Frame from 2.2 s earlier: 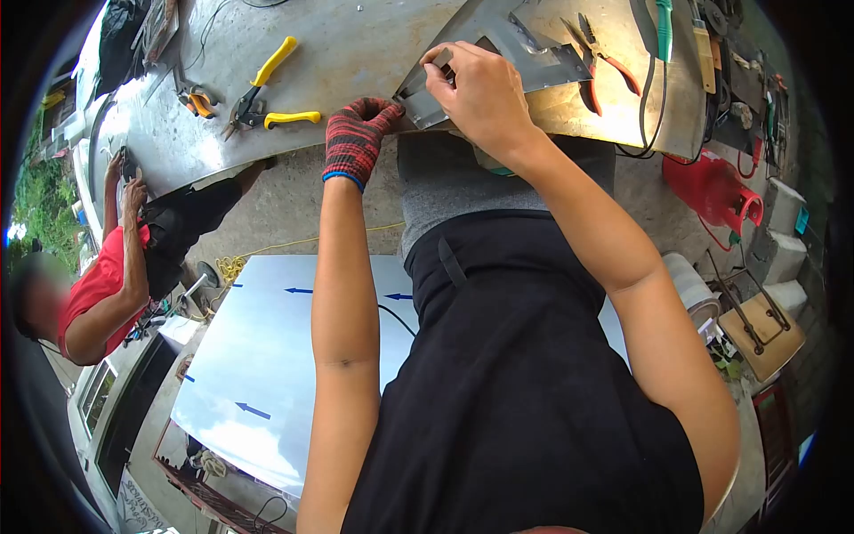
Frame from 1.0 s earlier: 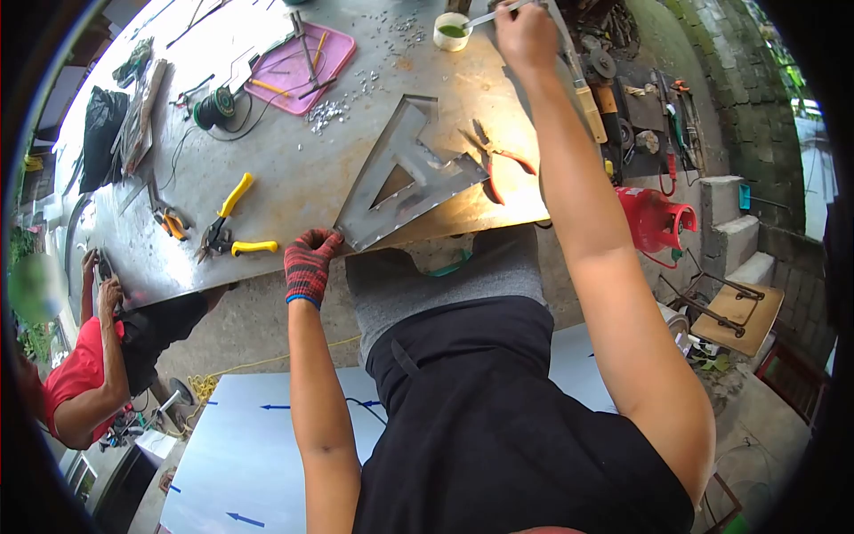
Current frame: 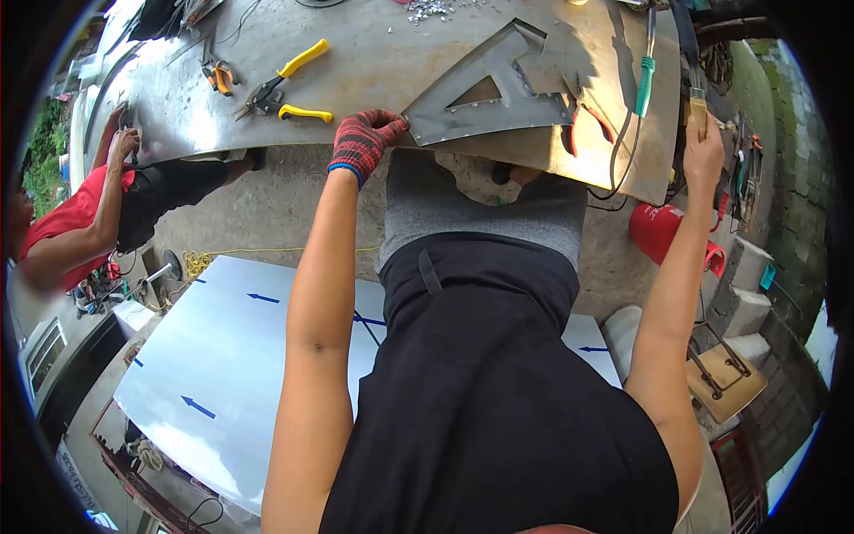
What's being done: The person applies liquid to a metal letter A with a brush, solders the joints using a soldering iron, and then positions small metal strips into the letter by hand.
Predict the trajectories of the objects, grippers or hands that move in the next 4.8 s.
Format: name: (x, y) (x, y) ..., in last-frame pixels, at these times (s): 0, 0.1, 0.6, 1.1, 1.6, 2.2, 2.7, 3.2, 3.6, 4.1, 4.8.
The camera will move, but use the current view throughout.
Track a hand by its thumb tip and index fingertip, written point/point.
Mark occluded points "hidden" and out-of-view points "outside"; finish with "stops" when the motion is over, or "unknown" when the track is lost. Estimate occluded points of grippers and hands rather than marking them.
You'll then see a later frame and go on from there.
wooden-handled soldering iron: (695, 73) (684, 89) (521, 169) (512, 161) (509, 156) (508, 158) (513, 155) (513, 159) (511, 160) (514, 159) (516, 137)
right hand: (692, 116)/(700, 111) (683, 138)/(687, 123) (564, 211)/(565, 182) (563, 193)/(556, 158) (560, 189)/(552, 154) (557, 191)/(548, 160) (561, 190)/(553, 154) (561, 193)/(552, 156) (561, 196)/(549, 161) (561, 191)/(551, 159) (558, 168)/(550, 145)

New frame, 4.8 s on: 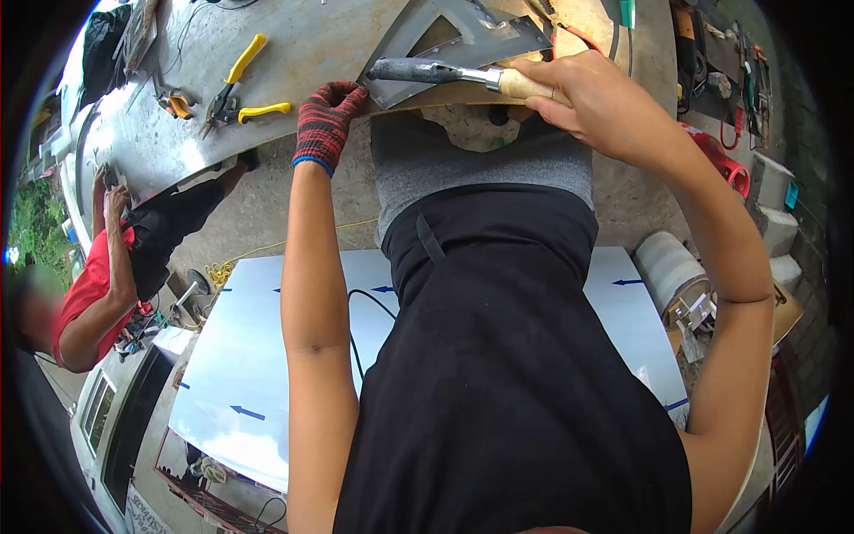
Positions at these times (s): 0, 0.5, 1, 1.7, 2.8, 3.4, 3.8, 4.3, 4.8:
wooden-handled soldering iron: (474, 76) (467, 77) (463, 80) (478, 79) (493, 92) (473, 92) (469, 95) (492, 82) (681, 17)
right hand: (536, 100)/(522, 75) (529, 97)/(524, 80) (530, 104)/(522, 88) (518, 114)/(493, 80) (523, 120)/(506, 77) (531, 117)/(516, 84) (533, 116)/(519, 82) (567, 117)/(553, 82) (713, 73)/(723, 56)

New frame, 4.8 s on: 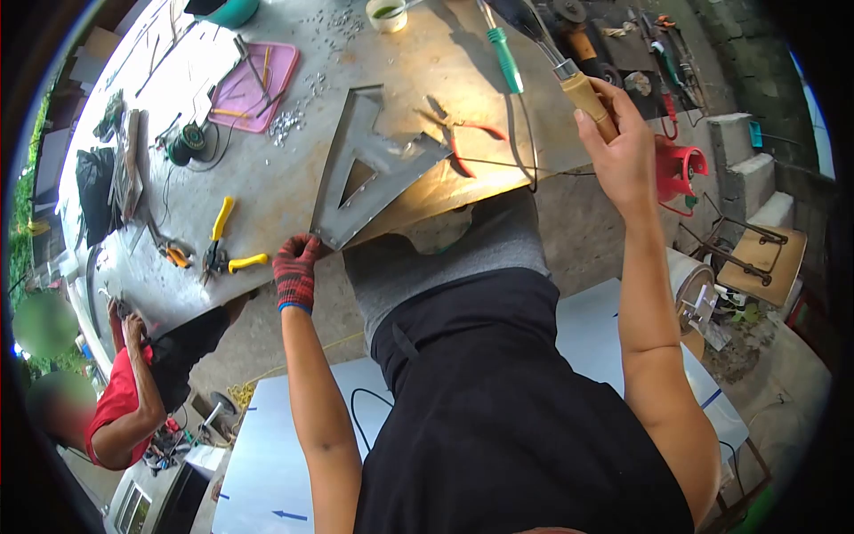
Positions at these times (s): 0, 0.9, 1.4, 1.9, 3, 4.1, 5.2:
sheet metal letter A: (375, 152) (375, 152) (375, 152) (375, 152) (352, 153) (330, 183) (331, 155)
wooden-handled soldering iron: (554, 56) (523, 27) stops
left hand: (315, 239)/(312, 239) (316, 235)/(313, 238) (320, 235)/(317, 237) (306, 233)/(304, 230) (352, 234)/(342, 224) (307, 189)/(290, 189) (333, 190)/(323, 168)
right hand: (580, 111)/(587, 83) (545, 69)/(559, 43) (524, 90)/(538, 65) (419, 226)/(421, 218) (408, 172)/(413, 158) (316, 201)/(316, 190) (399, 231)/(380, 221)

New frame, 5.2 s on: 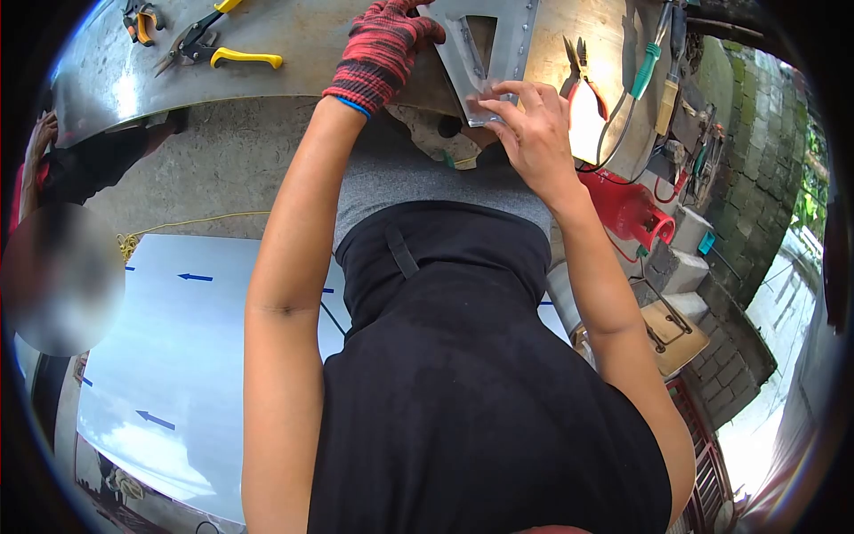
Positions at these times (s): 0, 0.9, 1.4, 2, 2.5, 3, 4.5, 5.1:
sheet metal letter A: (480, 5) (479, 31) (478, 29) (480, 34) (481, 37) (481, 42) (482, 38) (483, 35)
left hand: (431, 37)/(434, 9) (440, 59)/(427, 9) stops
right hand: (493, 127)/(487, 106) (469, 128)/(466, 107) unknown

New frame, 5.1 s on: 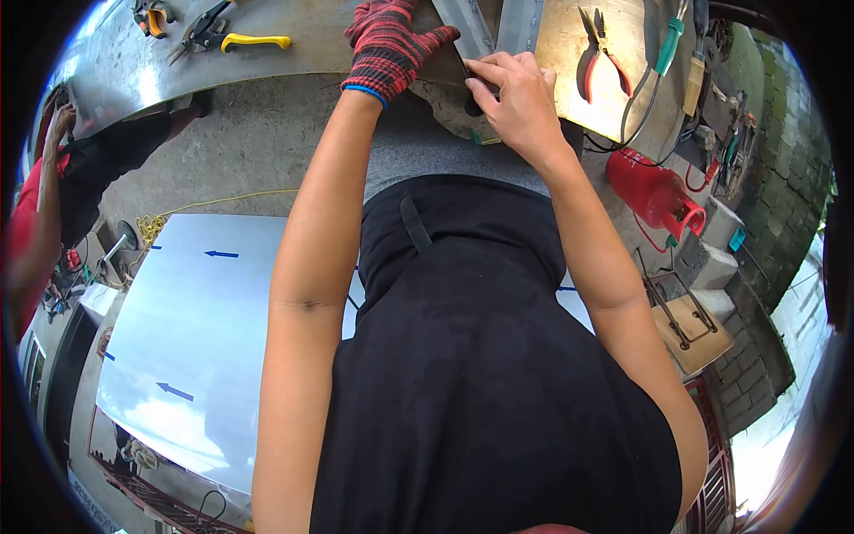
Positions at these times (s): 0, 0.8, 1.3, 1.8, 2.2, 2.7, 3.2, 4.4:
sheet metal letter A: (494, 7) outside stops
right hand: (474, 83)/(470, 65) (578, 35)/(566, 19) outside outside outside outside (491, 59)/(486, 51) (483, 55)/(477, 38)

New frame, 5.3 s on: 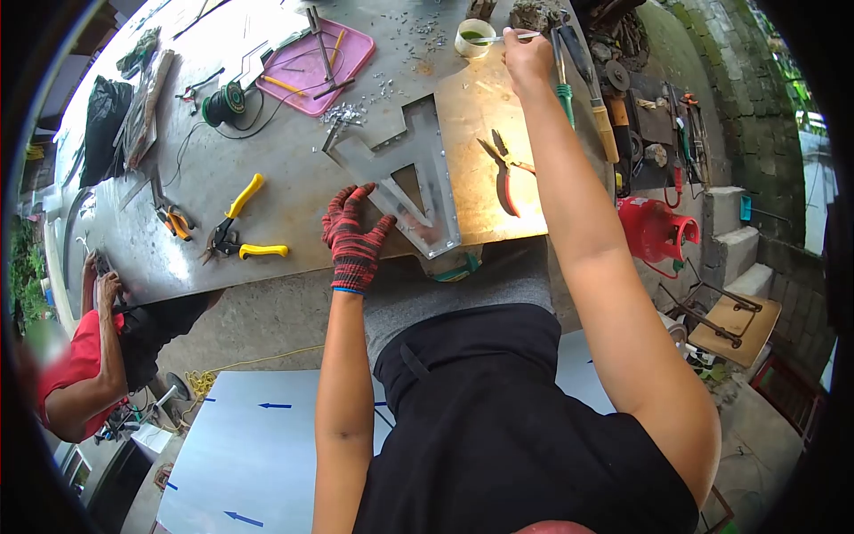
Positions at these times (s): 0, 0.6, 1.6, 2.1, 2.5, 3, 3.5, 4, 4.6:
thin flat metal flux brush: (504, 37) (529, 42) (454, 238) (459, 228) (453, 226) (444, 223) (443, 228) (447, 220) (443, 226)
right hand: (501, 30)/(508, 38) (538, 40)/(535, 44) (458, 235)/(459, 229) (464, 224)/(463, 217) (456, 224)/(455, 217) (448, 222)/(448, 214) stops

